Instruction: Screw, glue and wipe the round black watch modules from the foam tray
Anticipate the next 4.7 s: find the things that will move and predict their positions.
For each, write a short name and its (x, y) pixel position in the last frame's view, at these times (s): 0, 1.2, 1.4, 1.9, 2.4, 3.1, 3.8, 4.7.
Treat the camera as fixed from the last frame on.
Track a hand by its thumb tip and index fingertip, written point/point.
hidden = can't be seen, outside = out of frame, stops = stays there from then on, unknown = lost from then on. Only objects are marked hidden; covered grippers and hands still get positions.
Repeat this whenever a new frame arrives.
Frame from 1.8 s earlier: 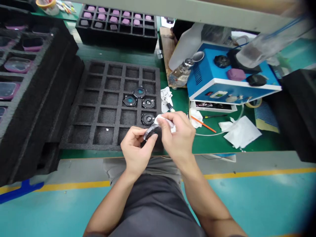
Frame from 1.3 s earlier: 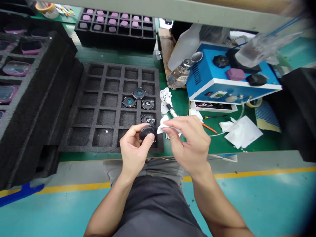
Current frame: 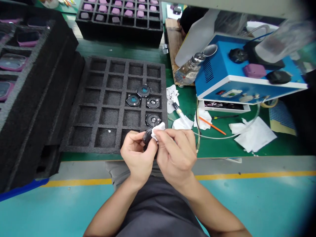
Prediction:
round black watch module: (149, 136) (152, 135) (153, 137) (152, 140) (154, 140) (154, 144) (156, 134) (167, 151)
crumpled white wipe: (158, 130) (180, 131) (180, 132) (173, 134) (178, 135) (167, 141) (188, 131) (179, 127)
left hand: (155, 136)/(148, 136) (157, 139)/(146, 138) (161, 138)/(150, 136) (160, 139)/(158, 132) (163, 140)/(159, 136) (162, 142)/(164, 133) (161, 138)/(156, 133) (171, 157)/(169, 149)
right hand: (161, 136)/(153, 132) (181, 131)/(177, 128) (186, 128)/(184, 123) (176, 139)/(173, 137) (182, 135)/(179, 135) (173, 143)/(167, 145) (191, 128)/(188, 125) (173, 132)/(171, 129)

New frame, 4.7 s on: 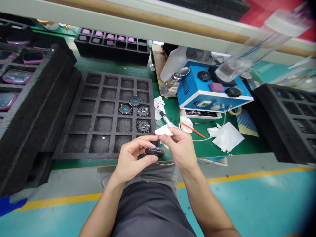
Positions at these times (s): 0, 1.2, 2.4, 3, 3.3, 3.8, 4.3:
round black watch module: (155, 152) (151, 143) (148, 140) (146, 145) (148, 144) (147, 146) (150, 140)
crumpled white wipe: (164, 132) (165, 139) (169, 137) (158, 140) (171, 131) (158, 138) (167, 135)
left hand: (158, 157)/(156, 150) (156, 146)/(155, 141) (153, 143)/(149, 141) (152, 143)/(151, 143) (154, 143)/(152, 143) (155, 142)/(154, 141) (155, 143)/(151, 140)
right hand: (159, 136)/(158, 134) (161, 143)/(160, 143) (166, 141)/(165, 138) (151, 139)/(149, 138) (160, 133)/(159, 133) (153, 139)/(151, 143) (167, 134)/(162, 135)

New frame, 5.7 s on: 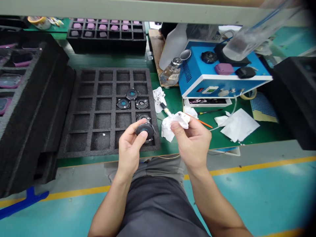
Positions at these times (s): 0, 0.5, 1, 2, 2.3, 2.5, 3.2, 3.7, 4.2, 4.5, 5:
round black watch module: (145, 131) (148, 134) (149, 135) (139, 129) (135, 128) (137, 128) (140, 126) (150, 135) (159, 140) (162, 138) (137, 121)
crumpled white wipe: (177, 122) (162, 127) (160, 131) (177, 98) hidden hidden hidden hidden hidden hidden hidden
white wipe: (191, 113) (191, 113) (191, 113) (191, 113) (191, 113) (191, 113) (191, 113) (190, 118) (171, 128) (174, 131) (177, 52)
left hand: (147, 131)/(144, 120) (156, 136)/(148, 133) (154, 137)/(149, 138) (143, 131)/(131, 128) (140, 129)/(131, 122) (141, 128)/(133, 123) (145, 126)/(136, 122) (153, 139)/(147, 129) (161, 147)/(161, 133) (167, 141)/(164, 131) (142, 121)/(134, 115)
right hand: (171, 122)/(172, 122) (156, 129)/(156, 130) (154, 131)/(151, 132) (177, 101)/(175, 102) (169, 95)/(168, 90) (186, 118)/(184, 117) (199, 109)/(196, 111) (201, 110)/(200, 111) (178, 125)/(166, 115) (175, 130)/(168, 130) (179, 53)/(176, 54)

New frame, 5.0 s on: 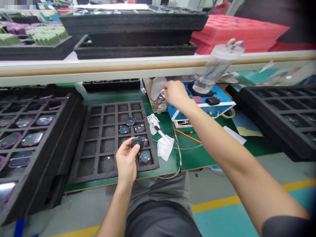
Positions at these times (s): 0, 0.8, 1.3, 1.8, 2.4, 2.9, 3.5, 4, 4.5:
round black watch module: (137, 144) (139, 157) (145, 153) (143, 159) (144, 151) (143, 148) (144, 151) (142, 148) hidden
white wipe: (163, 92) (143, 153) (153, 147) (146, 159) (165, 92) (161, 104) (147, 147) (143, 144) (147, 142)
left hand: (140, 143)/(134, 138) (146, 151)/(147, 145) (147, 152)/(149, 144) (149, 153)/(153, 148) (147, 149)/(147, 146) (147, 147)/(146, 142) (148, 149)/(148, 146) (149, 146)/(146, 144) unknown
right hand: (165, 92)/(164, 92) (147, 149)/(140, 152) (150, 145)/(145, 148) (147, 152)/(143, 156) (165, 91)/(163, 92) (158, 103)/(156, 105) (146, 144)/(143, 147) (145, 141)/(140, 141) (146, 141)/(141, 141)

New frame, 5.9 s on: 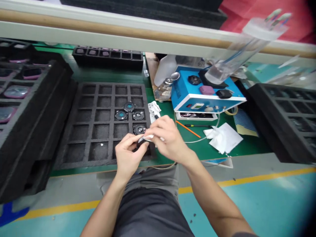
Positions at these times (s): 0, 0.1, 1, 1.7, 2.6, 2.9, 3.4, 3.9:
round black watch module: (141, 141) (139, 144) (139, 144) (140, 145) (139, 143) (135, 145) (138, 144) (136, 142)
white wipe: (149, 137) (144, 141) (158, 135) (157, 134) (154, 141) (147, 142) (148, 134) (142, 138)
left hand: (146, 142)/(147, 138) (146, 143)/(147, 138) (146, 144)/(145, 140) (145, 145)/(138, 147) (143, 143)/(134, 143) (143, 143)/(136, 146) (144, 143)/(134, 142) (142, 142)/(133, 141)
right hand: (143, 137)/(138, 140) (144, 137)/(138, 141) (153, 134)/(150, 136) (151, 134)/(148, 137) (151, 139)/(148, 140) (142, 138)/(139, 139) (151, 135)/(145, 138) (143, 138)/(136, 139)

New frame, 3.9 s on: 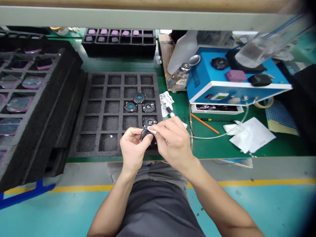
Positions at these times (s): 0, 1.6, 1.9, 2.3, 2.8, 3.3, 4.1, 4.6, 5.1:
round black watch module: (147, 135) (149, 144) (151, 145) (154, 136) (151, 136) (151, 139) (147, 135) stops
white wipe: (153, 130) hidden (160, 139) (164, 132) (165, 135) (161, 136) (164, 137) (161, 133) (162, 134)
left hand: (153, 135)/(143, 134) (156, 149)/(150, 137) (154, 149)/(152, 140) (156, 140)/(154, 133) (156, 139)/(151, 134) (155, 140)/(154, 135) (152, 138)/(143, 135) (153, 136)/(151, 135) (151, 134)/(145, 129)

